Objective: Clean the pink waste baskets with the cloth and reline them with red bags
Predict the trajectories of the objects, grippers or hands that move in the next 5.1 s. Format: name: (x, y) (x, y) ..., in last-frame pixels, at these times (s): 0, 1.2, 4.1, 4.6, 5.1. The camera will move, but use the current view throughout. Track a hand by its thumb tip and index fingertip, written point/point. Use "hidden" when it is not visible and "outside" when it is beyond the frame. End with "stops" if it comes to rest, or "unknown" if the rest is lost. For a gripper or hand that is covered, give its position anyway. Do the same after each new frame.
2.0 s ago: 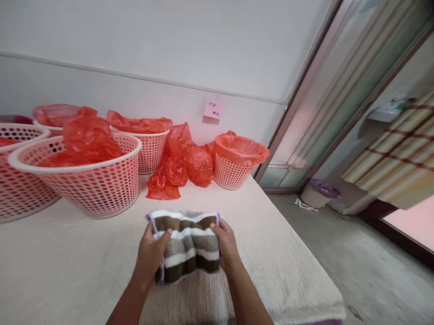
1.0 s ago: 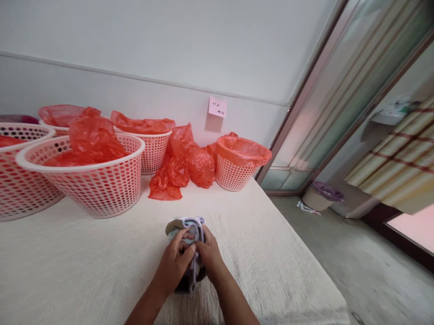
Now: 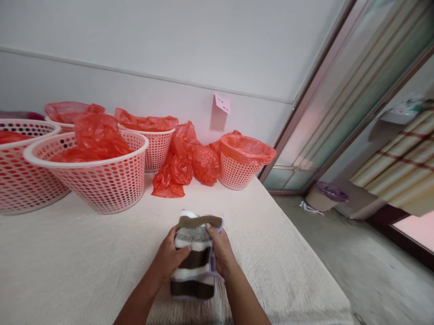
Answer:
brown and white striped cloth: (195, 255) (192, 263) (179, 262) stops
filled red plastic bag: (99, 147) (99, 147) hidden hidden (55, 227)
large pink waste basket: (98, 174) (98, 174) hidden hidden (4, 291)
left hand: (192, 243)/(186, 225) (175, 227)/(177, 230) unknown
right hand: (206, 223)/(205, 220) (200, 224)/(197, 227) (190, 243)/(183, 237) (191, 240)/(184, 235) (189, 242)/(182, 240)

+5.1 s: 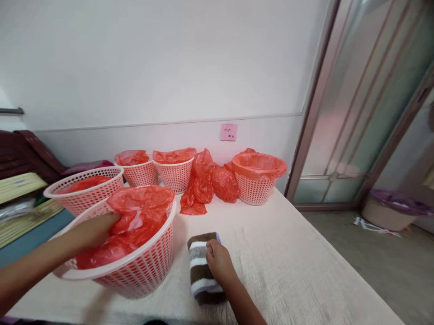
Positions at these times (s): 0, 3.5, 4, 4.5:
brown and white striped cloth: (204, 268) (216, 273) (232, 269) (232, 269)
filled red plastic bag: (129, 230) hidden (280, 215) (281, 226)

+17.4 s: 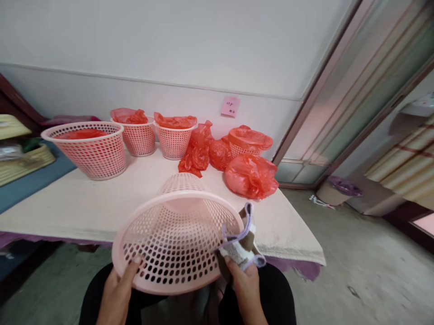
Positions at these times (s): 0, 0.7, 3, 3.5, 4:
brown and white striped cloth: (228, 247) (219, 256) (181, 216) (176, 243) (198, 241)
large pink waste basket: (179, 235) (180, 222) hidden hidden (204, 246)
left hand: (142, 255)/(141, 247) (176, 262)/(167, 251) unknown

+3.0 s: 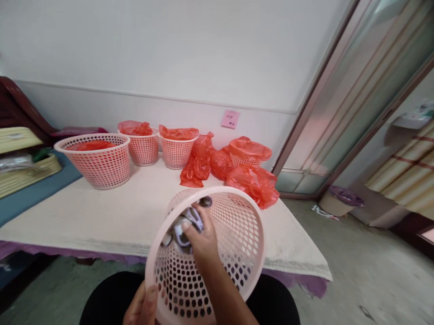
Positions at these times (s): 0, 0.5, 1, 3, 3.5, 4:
brown and white striped cloth: (186, 226) (179, 253) (202, 251) hidden (187, 239) hidden
right hand: (185, 225)/(188, 208) (188, 278)/(173, 266) (220, 238)/(209, 238) unknown

